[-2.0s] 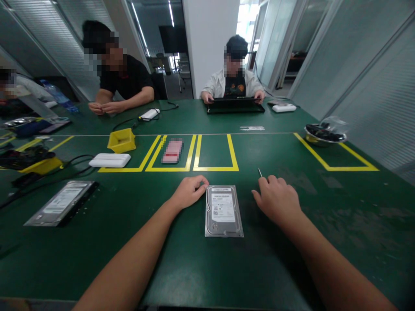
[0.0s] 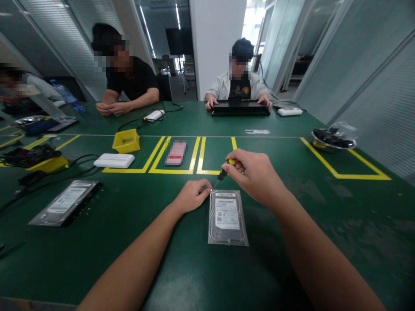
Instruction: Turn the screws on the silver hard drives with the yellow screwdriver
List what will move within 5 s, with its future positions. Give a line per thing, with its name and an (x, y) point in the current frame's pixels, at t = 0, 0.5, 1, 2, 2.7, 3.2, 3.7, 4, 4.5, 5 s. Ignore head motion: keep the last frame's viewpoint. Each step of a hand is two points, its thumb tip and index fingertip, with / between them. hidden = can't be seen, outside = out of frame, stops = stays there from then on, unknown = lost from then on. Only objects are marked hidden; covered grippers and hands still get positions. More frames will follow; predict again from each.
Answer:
yellow and black screwdriver: (224, 171) (222, 173) (221, 173) (222, 173) (220, 174) (217, 176) (218, 176) (217, 177) stops
left hand: (210, 190)/(211, 191) (210, 190)/(210, 192) (210, 189)/(210, 191) (210, 189)/(210, 191) (211, 193)/(211, 190) (219, 200)/(214, 193) (219, 201)/(213, 195) (220, 201)/(212, 197) (220, 204)/(216, 197) (221, 207)/(214, 200)
right hand: (224, 166)/(226, 165) (221, 168)/(223, 166) (221, 168)/(223, 167) (222, 168)/(224, 166) (220, 170)/(220, 168) (219, 174)/(213, 167) (222, 174)/(213, 169) (220, 175)/(212, 170) (218, 176)/(212, 170) (217, 179)/(216, 176)

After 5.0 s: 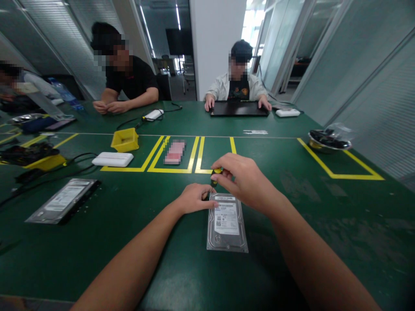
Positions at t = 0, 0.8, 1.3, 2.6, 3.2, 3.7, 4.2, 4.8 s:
left hand: (219, 205)/(212, 198) (219, 204)/(210, 195) (219, 205)/(211, 195) (209, 193)/(209, 195) (209, 192)/(209, 195) (209, 192)/(209, 195) (208, 193)/(209, 194) (207, 195)/(209, 195)
right hand: (214, 177)/(214, 173) (215, 176)/(211, 173) (213, 174)/(213, 172) (218, 171)/(205, 168) stops

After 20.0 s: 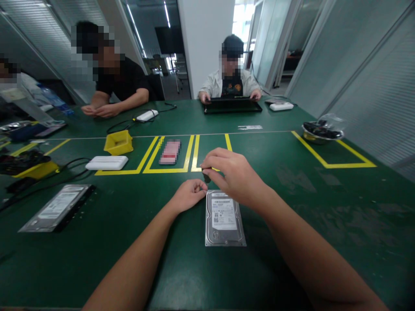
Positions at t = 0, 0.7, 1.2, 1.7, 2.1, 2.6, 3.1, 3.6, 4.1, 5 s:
right hand: (207, 169)/(202, 172) (209, 169)/(202, 168) (206, 169)/(203, 167) (209, 170)/(201, 168) (208, 171)/(198, 167) (210, 169)/(198, 168) (209, 170)/(198, 167) (205, 173)/(199, 169) (207, 172)/(197, 165) (209, 170)/(197, 171)

